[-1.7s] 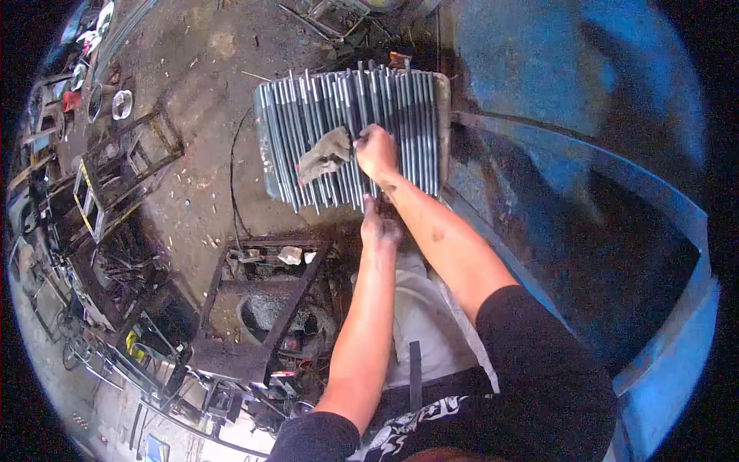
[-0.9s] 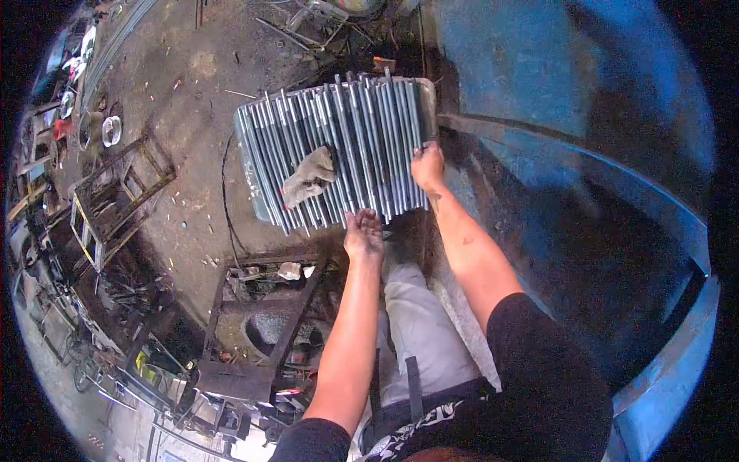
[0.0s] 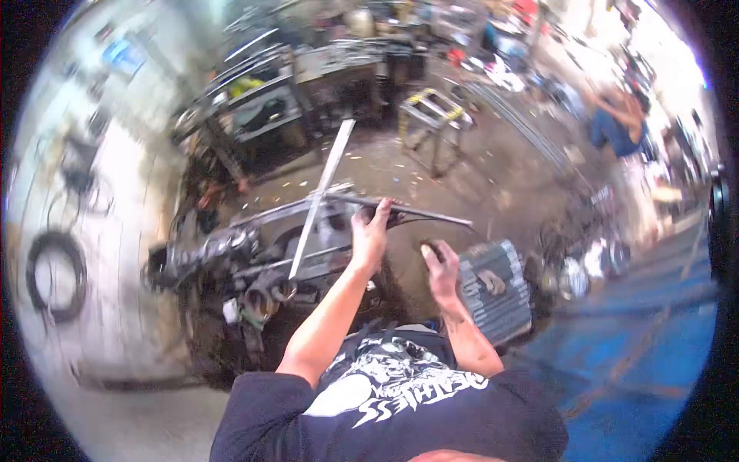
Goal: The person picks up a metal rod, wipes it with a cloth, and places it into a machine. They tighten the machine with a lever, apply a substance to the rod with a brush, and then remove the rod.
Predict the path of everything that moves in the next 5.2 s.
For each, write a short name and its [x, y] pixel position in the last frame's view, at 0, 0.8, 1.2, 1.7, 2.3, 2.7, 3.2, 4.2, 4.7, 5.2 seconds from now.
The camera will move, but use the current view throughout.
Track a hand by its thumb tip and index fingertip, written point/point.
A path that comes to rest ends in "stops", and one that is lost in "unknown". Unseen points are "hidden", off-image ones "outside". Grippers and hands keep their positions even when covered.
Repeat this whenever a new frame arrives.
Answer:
steel rod workpiece: [398, 209] [157, 128] [179, 152] [214, 87] [201, 32] [265, 152] [410, 253] [357, 221] [329, 224] [332, 224]
long steel clamp lever: [322, 196] [322, 196] [322, 196] [322, 196] [322, 196] [322, 196] [322, 196] [291, 198] [311, 213] [307, 206]
left hand: [389, 198]/[389, 202] [104, 233]/[123, 173] [123, 181]/[146, 154] [155, 112]/[169, 102] [138, 54]/[151, 47] [221, 159]/[238, 151] [339, 263]/[337, 242] [282, 244]/[270, 226] [247, 247]/[252, 248] unknown
right hand: [423, 247]/[425, 244] [166, 88]/[157, 108] [206, 104]/[204, 123] [408, 37]/[318, 37] outside [327, 150]/[309, 143] [430, 256]/[423, 259] [350, 214]/[350, 219] [348, 212]/[344, 217] unknown

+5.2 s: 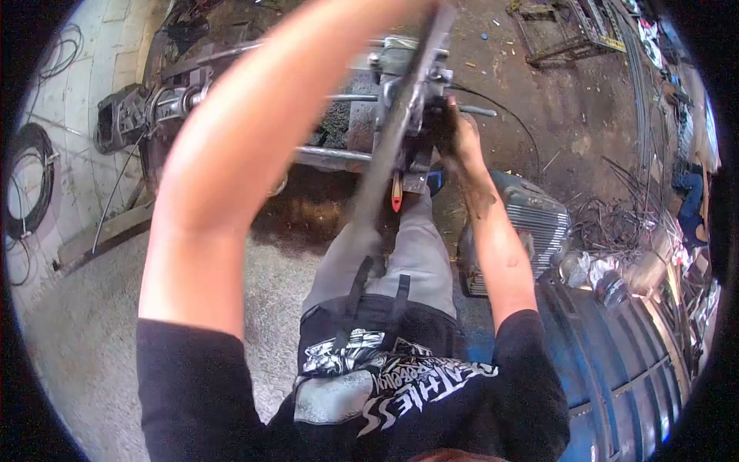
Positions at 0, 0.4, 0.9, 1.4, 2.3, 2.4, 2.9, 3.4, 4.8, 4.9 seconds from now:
steel rod workpiece: [412, 103] [415, 104] [405, 105] [406, 107] [389, 99] stops
long steel clamp lever: [394, 92] [391, 86] [370, 66] [375, 80] [383, 82] [375, 80] [356, 94] [375, 92] [382, 106] [378, 98]

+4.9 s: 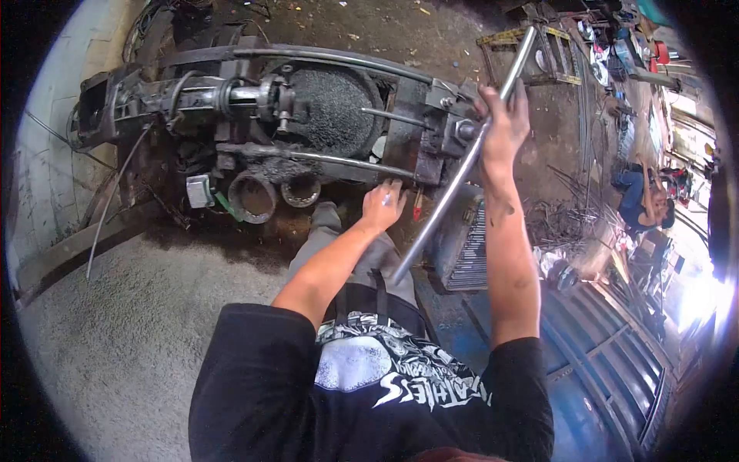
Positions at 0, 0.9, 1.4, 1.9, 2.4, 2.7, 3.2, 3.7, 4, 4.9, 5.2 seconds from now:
brush with red-tipped handle: [418, 204] [402, 212] [371, 181] [381, 146] [382, 140] [368, 145] [362, 144] [377, 146] [359, 142] [366, 144] [351, 145]
left hand: [405, 193]/[397, 187] [385, 120]/[388, 108] [379, 106]/[372, 100] [373, 105]/[366, 100] [378, 106]/[371, 101] [375, 105]/[368, 101] [379, 107]/[371, 104] [377, 106]/[369, 105] [375, 105]/[367, 106] [374, 104]/[366, 102] [377, 106]/[370, 108]
right hand: [498, 98]/[519, 86] [399, 229]/[396, 224] [365, 200]/[370, 187] [375, 165]/[386, 147] [373, 157]/[387, 141] [361, 163]/[375, 145] [359, 159]/[372, 140] [358, 161]/[371, 145] [351, 158]/[364, 140] [363, 156]/[362, 142] [349, 157]/[352, 140]

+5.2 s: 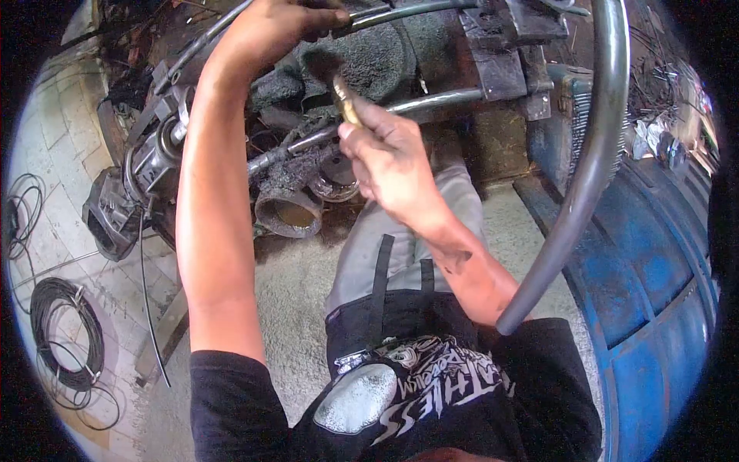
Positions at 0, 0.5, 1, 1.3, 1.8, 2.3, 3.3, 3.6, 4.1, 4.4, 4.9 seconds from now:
brush with red-tipped handle: [345, 102] [355, 93] [379, 87] [391, 70] [384, 55] [340, 84] [334, 129] [390, 163] [496, 121] stops
small thin metal pin: [368, 13] [369, 12] [369, 12] [358, 15] [339, 7] [321, 3] [363, 4] [369, 10] [370, 14] stops
left hand: [345, 17]/[340, 26] [332, 19]/[330, 20] [343, 17]/[332, 22] [335, 18]/[334, 16] [321, 17]/[319, 15] [302, 18]/[301, 14] [342, 11]/[330, 5] [350, 17]/[335, 10] [341, 18]/[337, 10] [342, 20]/[336, 13] [338, 21]/[329, 14]
right hand: [352, 124]/[348, 89] [367, 114]/[358, 95] [374, 104]/[362, 88] [370, 107]/[370, 69] [383, 101]/[391, 54] [379, 111]/[371, 73] [349, 141]/[335, 137] [400, 191]/[385, 154] [489, 128]/[500, 127] [494, 116]/[504, 121] [490, 114]/[501, 115]

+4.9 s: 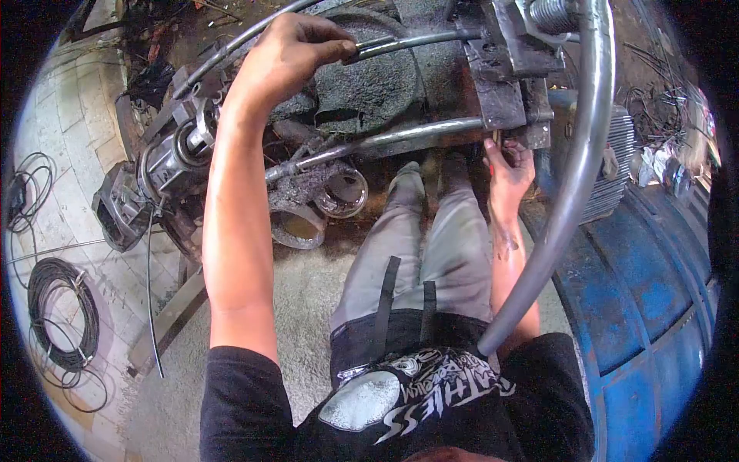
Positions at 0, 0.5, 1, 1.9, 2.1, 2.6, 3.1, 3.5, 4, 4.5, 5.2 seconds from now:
long thin metal pry tool: hidden hidden hidden [154, 302] [165, 278] [141, 203] [137, 212] [142, 209] [135, 201] [136, 236] [113, 201]
left hand: [349, 49]/[341, 41] [336, 92]/[329, 87] [483, 138]/[475, 132] [135, 363]/[140, 352] [150, 380]/[144, 381] [118, 297]/[108, 292] [99, 226]/[90, 226] [101, 224]/[88, 222] [100, 229]/[93, 226] [103, 222]/[97, 218] [103, 223]/[97, 220]
right hand: [491, 141]/[503, 143] [509, 160]/[519, 152] [558, 193]/[564, 181] [169, 397]/[163, 382] [120, 337]/[128, 326] [110, 264]/[112, 251] [101, 271]/[103, 255] [97, 258]/[97, 237] [97, 259]/[98, 236] [99, 285]/[99, 268] [85, 260]/[94, 252]

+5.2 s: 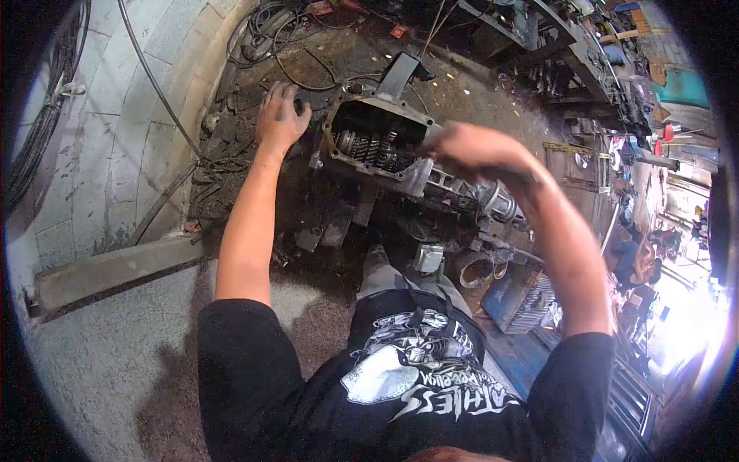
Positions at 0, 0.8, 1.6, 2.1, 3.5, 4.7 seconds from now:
long steel clamp lever: [605, 240] [605, 240] [605, 240] [605, 240] [605, 240] [595, 259]
long thin metal pry tool: [462, 164] [454, 179] [477, 250] [463, 253] [443, 242] hidden
dark pulley wheel: [291, 113] [291, 119] [294, 119] [297, 123] [296, 137] [296, 137]
left hand: [304, 104]/[293, 85] [295, 120]/[283, 97] [296, 129]/[285, 101] [297, 134]/[281, 98] [407, 272]/[407, 269] [460, 265]/[457, 263]
right hand: [439, 160]/[428, 164] [441, 178]/[419, 168] [490, 283]/[489, 261] [488, 284]/[485, 264] [570, 290]/[584, 280] [581, 287]/[583, 277]

